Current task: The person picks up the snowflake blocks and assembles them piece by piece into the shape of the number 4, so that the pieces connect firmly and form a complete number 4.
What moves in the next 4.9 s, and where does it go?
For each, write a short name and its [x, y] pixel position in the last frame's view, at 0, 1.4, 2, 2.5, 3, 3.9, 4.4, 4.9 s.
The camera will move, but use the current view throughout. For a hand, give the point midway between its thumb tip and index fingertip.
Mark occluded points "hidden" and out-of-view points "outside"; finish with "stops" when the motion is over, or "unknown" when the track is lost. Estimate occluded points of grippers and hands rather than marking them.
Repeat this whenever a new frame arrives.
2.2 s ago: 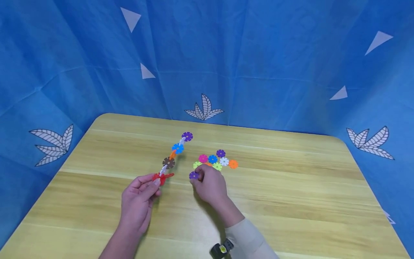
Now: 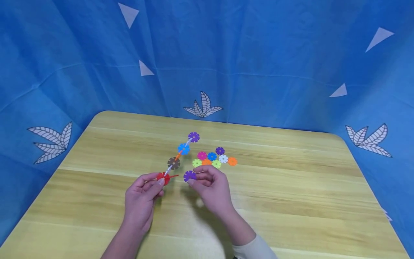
multicolored snowflake block assembly: [174, 163] [176, 165] [175, 168] [174, 167] [176, 165] [162, 163] [156, 161] [155, 160]
purple snowflake block: [190, 176] [184, 178] [183, 180] [180, 179] [181, 178] [166, 176] [161, 173] [160, 172]
right hand: [192, 177] [186, 177] [184, 180] [182, 177] [185, 175] [184, 175] [208, 167] [217, 165]

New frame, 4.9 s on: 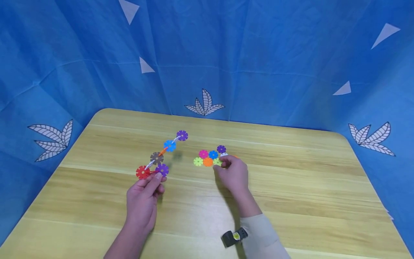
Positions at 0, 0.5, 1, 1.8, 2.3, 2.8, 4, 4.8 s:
multicolored snowflake block assembly: [157, 158] [158, 159] [160, 159] [162, 160] [165, 161] [167, 161] [169, 163] [170, 164]
purple snowflake block: [162, 170] [163, 171] [165, 171] [167, 172] [170, 172] [172, 174] [172, 176] [174, 178]
lime green snowflake block: [217, 162] [218, 162] [219, 165] [204, 173] [194, 174] [188, 175] [185, 177] [182, 179]
left hand: [165, 173] [166, 173] [167, 173] [170, 174] [173, 175] [173, 176] [174, 177] [176, 179]
right hand: [218, 163] [220, 163] [220, 166] [208, 173] [197, 173] [191, 174] [190, 175] [187, 177]

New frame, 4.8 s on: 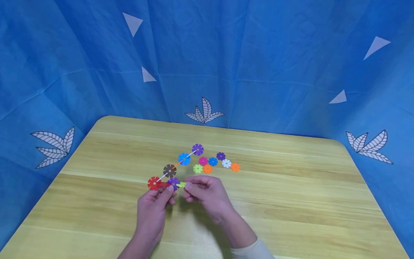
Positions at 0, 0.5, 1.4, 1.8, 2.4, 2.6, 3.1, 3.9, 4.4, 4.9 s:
multicolored snowflake block assembly: [169, 170] [169, 170] [157, 165] [157, 165] [159, 165] stops
purple snowflake block: [173, 184] [171, 183] [160, 178] [160, 177] [162, 177] stops
lime green snowflake block: [182, 185] [179, 185] [171, 179] [170, 178] [172, 178] stops
orange snowflake block: [208, 169] [208, 169] [208, 169] [208, 169] [208, 169] [208, 169] [207, 169] [208, 170] [205, 173] [195, 179]
left hand: [176, 185] [175, 186] [166, 181] [166, 179] [168, 179] [168, 180] [168, 180] [167, 182] [170, 180] [171, 181]
right hand: [187, 183] [184, 184] [206, 167] [207, 171] [209, 170] [209, 170] [210, 170] [211, 170] [207, 174] [197, 180]

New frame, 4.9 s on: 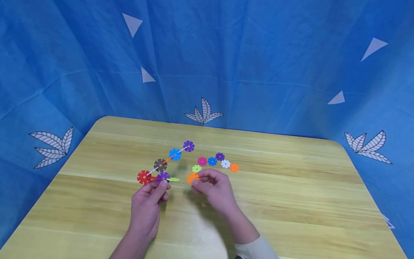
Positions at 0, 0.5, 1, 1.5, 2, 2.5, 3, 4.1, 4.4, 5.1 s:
purple snowflake block: [164, 178] [166, 178] [166, 179] [169, 182] [167, 180] [166, 179] [162, 181] [154, 178] stops
lime green snowflake block: [173, 179] [175, 180] [176, 182] [178, 185] [177, 182] [175, 181] [171, 184] [165, 180] stops
orange snowflake block: [193, 178] [189, 182] [187, 183] [187, 185] [186, 183] [184, 181] [181, 183] [174, 180] stops
left hand: [170, 181] [171, 183] [172, 184] [175, 186] [174, 183] [179, 186] [180, 188] [174, 184] stops
right hand: [195, 180] [191, 182] [190, 183] [189, 185] [189, 182] [187, 180] [184, 182] [200, 171] stops

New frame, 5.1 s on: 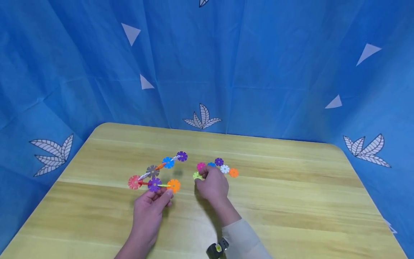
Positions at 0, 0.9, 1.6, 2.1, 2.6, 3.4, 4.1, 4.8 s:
lime green snowflake block: [197, 176] [198, 179] [198, 183] [197, 185] [192, 187] [186, 189] stops
right hand: [200, 177] [199, 178] [200, 183] [198, 187] [193, 190] [188, 190] stops

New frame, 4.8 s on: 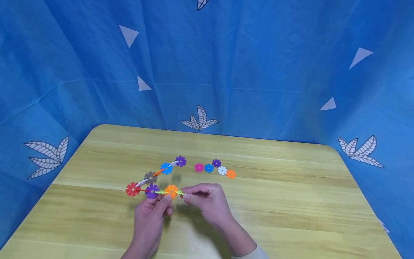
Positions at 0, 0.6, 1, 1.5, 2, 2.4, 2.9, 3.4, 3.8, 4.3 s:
right hand: [185, 193] [186, 193] [187, 192] [189, 194] [188, 195] [187, 195] [200, 186] [227, 171] stops

